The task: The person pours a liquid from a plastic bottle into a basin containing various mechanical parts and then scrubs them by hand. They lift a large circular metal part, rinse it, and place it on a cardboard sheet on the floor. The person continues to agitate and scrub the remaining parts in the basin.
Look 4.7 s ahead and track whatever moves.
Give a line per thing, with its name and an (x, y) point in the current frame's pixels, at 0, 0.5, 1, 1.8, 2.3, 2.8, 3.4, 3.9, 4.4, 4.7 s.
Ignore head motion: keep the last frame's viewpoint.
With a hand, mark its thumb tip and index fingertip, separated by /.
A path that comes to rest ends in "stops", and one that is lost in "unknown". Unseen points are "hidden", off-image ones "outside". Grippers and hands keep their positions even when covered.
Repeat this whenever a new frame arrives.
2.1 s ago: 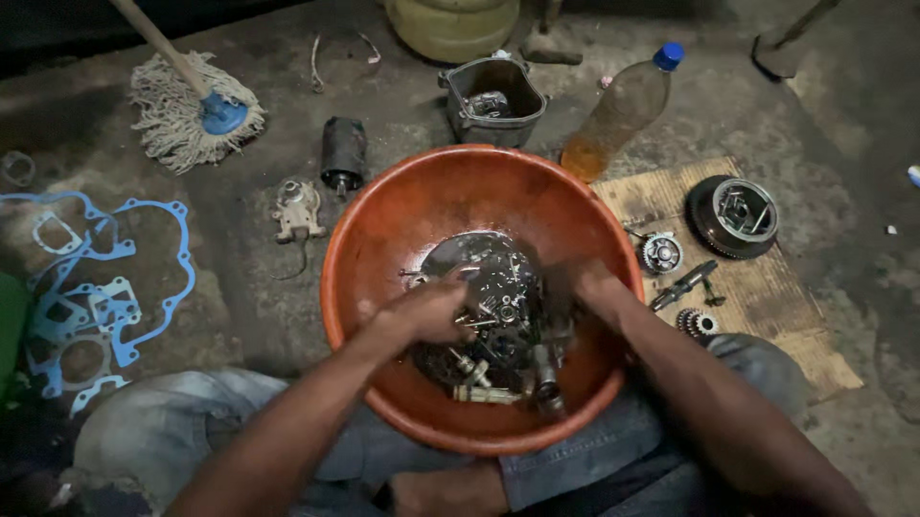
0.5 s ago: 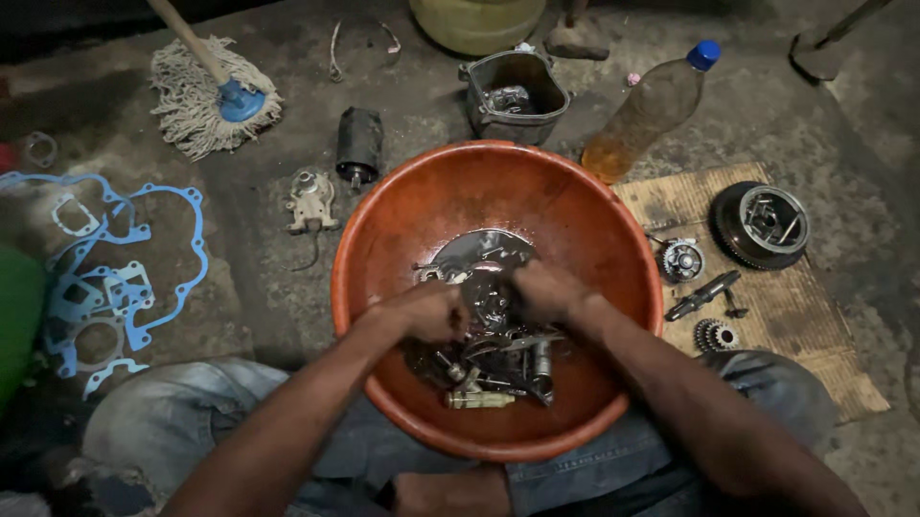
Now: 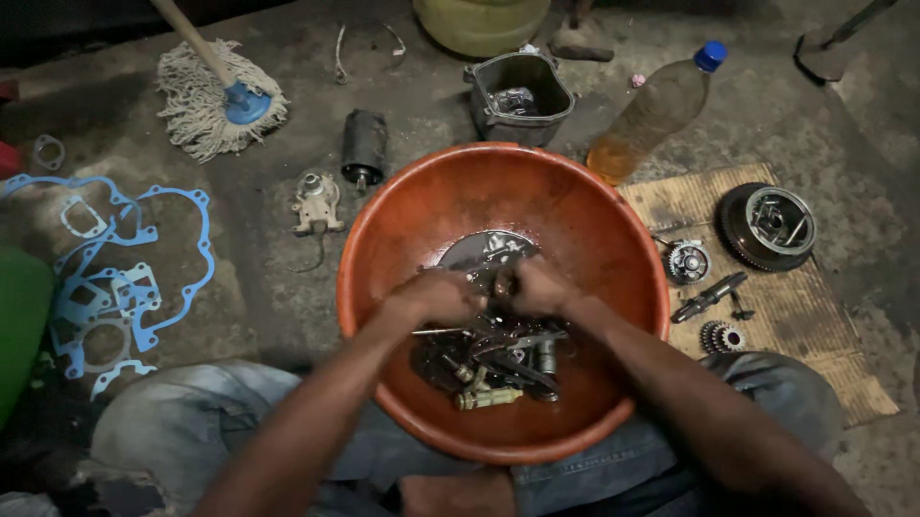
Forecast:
pile of metal engine parts: (493, 342) (493, 342) (493, 342) (493, 342) (493, 342) (493, 309) (506, 291) (505, 276) stops
silver metal cylinder: (546, 358) (546, 358) (546, 358) (546, 358) (546, 358) (565, 319) (586, 276) (578, 233) stops
brass-coloured metal part: (489, 396) (489, 396) (489, 396) (489, 396) (489, 396) (542, 399) (544, 364) (545, 328) stops
left hand: (472, 308)/(464, 306) (464, 317)/(460, 298) (466, 316)/(461, 292) (433, 226)/(454, 232) (439, 211)/(453, 228) (430, 211)/(434, 234) (468, 340)/(461, 304) (443, 297)/(443, 288) (464, 313)/(461, 315) (461, 312)/(458, 311)
right hand: (502, 299)/(504, 292) (486, 317)/(477, 291) (505, 300)/(516, 280) (506, 260)/(500, 248) (486, 233)/(479, 213) (528, 387)/(485, 347) (532, 362)/(498, 306) (551, 278)/(514, 268) (517, 327)/(521, 326) (516, 327)/(514, 325)

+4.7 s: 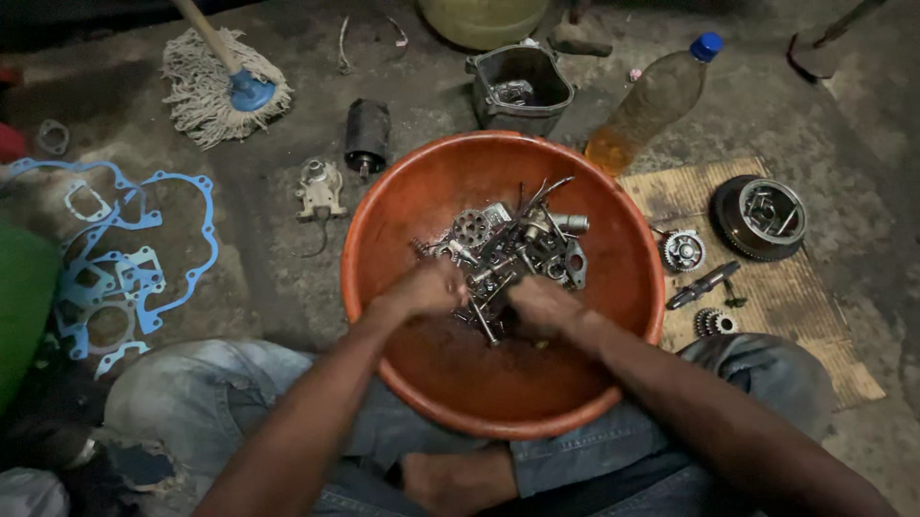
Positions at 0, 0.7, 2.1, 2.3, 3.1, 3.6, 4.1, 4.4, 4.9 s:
handful of small bolts and nuts: hidden (425, 253) hidden hidden hidden hidden (446, 250) (431, 245) (426, 242)
left hand: (461, 300)/(457, 299) (436, 226)/(436, 240) (435, 307)/(439, 293) (448, 316)/(450, 306) (451, 323)/(447, 320) (469, 273)/(471, 279) (434, 223)/(467, 223) (426, 204)/(437, 221) (416, 215)/(429, 224)
right hand: (515, 315)/(512, 313) (462, 313)/(465, 325) (517, 316)/(514, 316) (518, 326)/(519, 325) (531, 263)/(521, 262) (504, 298)/(499, 292) (461, 241)/(455, 219) (506, 257)/(513, 251) (492, 271)/(486, 262)

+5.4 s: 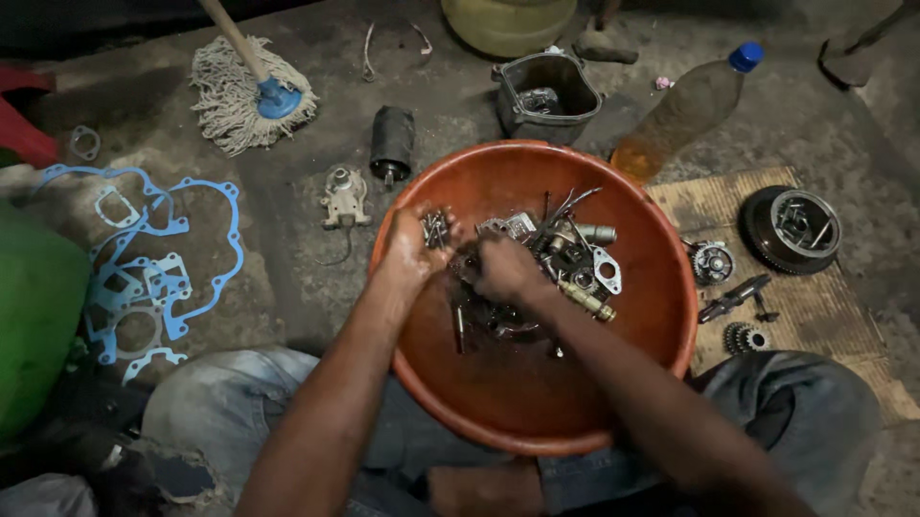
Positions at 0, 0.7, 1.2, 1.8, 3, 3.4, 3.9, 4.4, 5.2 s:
handful of small bolts and nuts: (436, 230) (438, 230) (446, 231) (451, 241) (451, 240) (452, 249) stops
pile of metal engine parts: (539, 276) (539, 276) (539, 276) (539, 276) (531, 286) (515, 311) stops
silver metal cylinder: (599, 234) (599, 234) (599, 234) (599, 234) hidden (509, 376) (494, 367) stops
brass-coloured metal part: (585, 299) (585, 299) (585, 299) hidden (587, 318) (482, 339) (471, 303) stops
left hand: (425, 207)/(443, 211) (432, 208)/(452, 212) (432, 200)/(459, 207) (438, 213)/(465, 222) (449, 217)/(455, 229) (452, 222)/(456, 232) stops
right hand: (470, 272)/(464, 257) (473, 277)/(472, 265) (507, 312)/(511, 294) (483, 269)/(493, 267) (556, 285)/(564, 218) (538, 319)/(541, 307) (591, 294)/(600, 273) (597, 285)/(597, 281) (584, 331)/(558, 290)

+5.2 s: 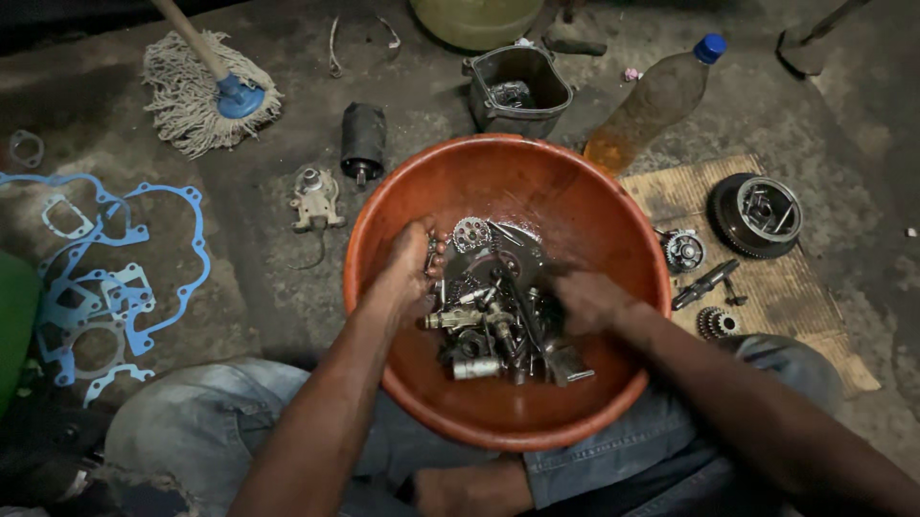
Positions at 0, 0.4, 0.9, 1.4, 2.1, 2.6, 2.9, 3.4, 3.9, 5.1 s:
handful of small bolts and nuts: (431, 250) (435, 250) (434, 253) (437, 252) (457, 252) (458, 251) (459, 252) (469, 259) (448, 247) (433, 246)
left hand: (430, 218)/(439, 236) (434, 220)/(442, 235) (436, 221)/(441, 237) (437, 227)/(448, 238) (455, 228)/(470, 230) (451, 221)/(482, 223) (453, 222)/(486, 224) (459, 232)/(474, 235) (442, 222)/(455, 219) (426, 211)/(434, 226)
right hand: (564, 327)/(537, 288) (568, 302)/(550, 292) (557, 297)/(534, 275) (543, 268)/(539, 264) (521, 219)/(524, 217) (565, 310)/(564, 298) (521, 248)/(520, 241) (487, 265)/(459, 244) (544, 216)/(556, 221) (483, 346)/(478, 293)

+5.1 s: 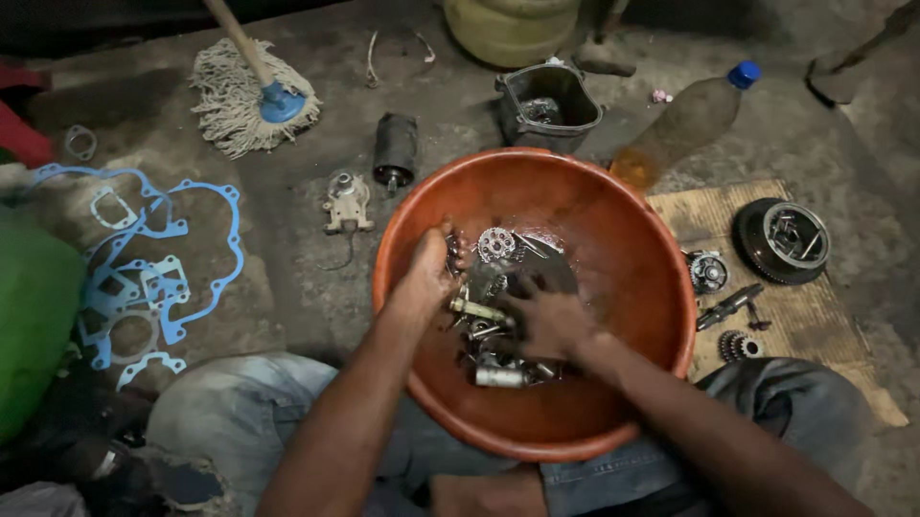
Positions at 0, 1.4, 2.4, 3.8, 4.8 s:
handful of small bolts and nuts: (453, 253) (455, 254) (458, 256) (468, 263) (473, 252)
pile of metal engine parts: (506, 316) (525, 300) stops
brass-coloured metal part: (476, 309) (613, 273) (613, 249) stops
left hand: (448, 219)/(455, 233) (454, 220)/(464, 231) (458, 226)/(469, 235) (467, 231)/(484, 242) (464, 211)/(480, 233)
right hand: (500, 354)/(497, 301) (573, 362)/(580, 338) (570, 359)/(568, 333) (558, 297)/(551, 291) (566, 337)/(574, 328)

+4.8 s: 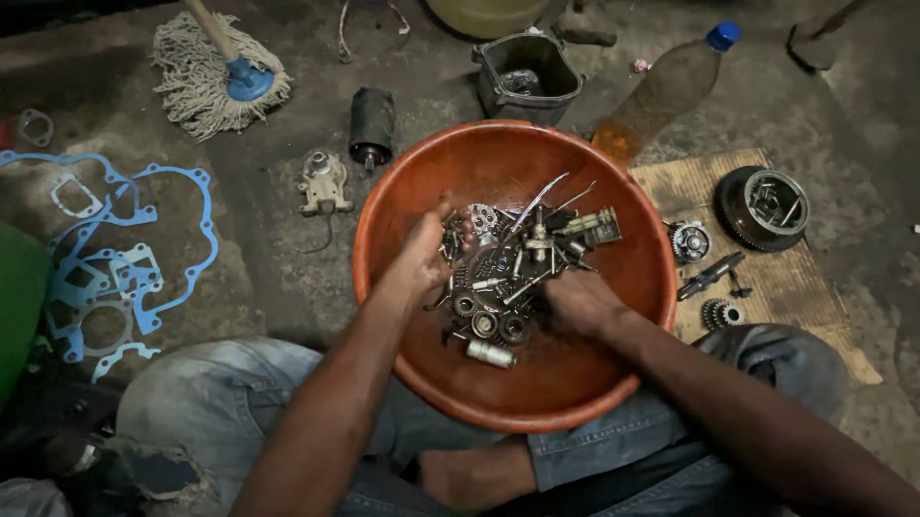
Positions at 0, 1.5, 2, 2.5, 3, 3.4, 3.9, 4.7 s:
pile of metal engine parts: (510, 273) (510, 273) (510, 273) (510, 273) (510, 273) (510, 273) (505, 283) (505, 314)
silver metal cylinder: (490, 353) (490, 353) (490, 353) (490, 353) (490, 353) (490, 353) (490, 353) (468, 354)
brass-coloured metal part: (592, 227) (592, 227) (592, 227) (592, 227) (592, 227) (592, 227) (592, 227) (537, 378)
left hand: (444, 194)/(460, 216) (441, 195)/(452, 213) (445, 200)/(454, 220) (450, 211)/(464, 227) (457, 213)/(480, 223) (437, 201)/(456, 204) (449, 200)/(467, 202) (455, 201)/(469, 211)
right hand: (549, 318)/(557, 309) (514, 316)/(505, 301) (478, 330)/(476, 329) (520, 226)/(495, 235) (502, 221)/(488, 231) (512, 255)/(497, 236) (510, 292)/(492, 280) (531, 287)/(540, 277)

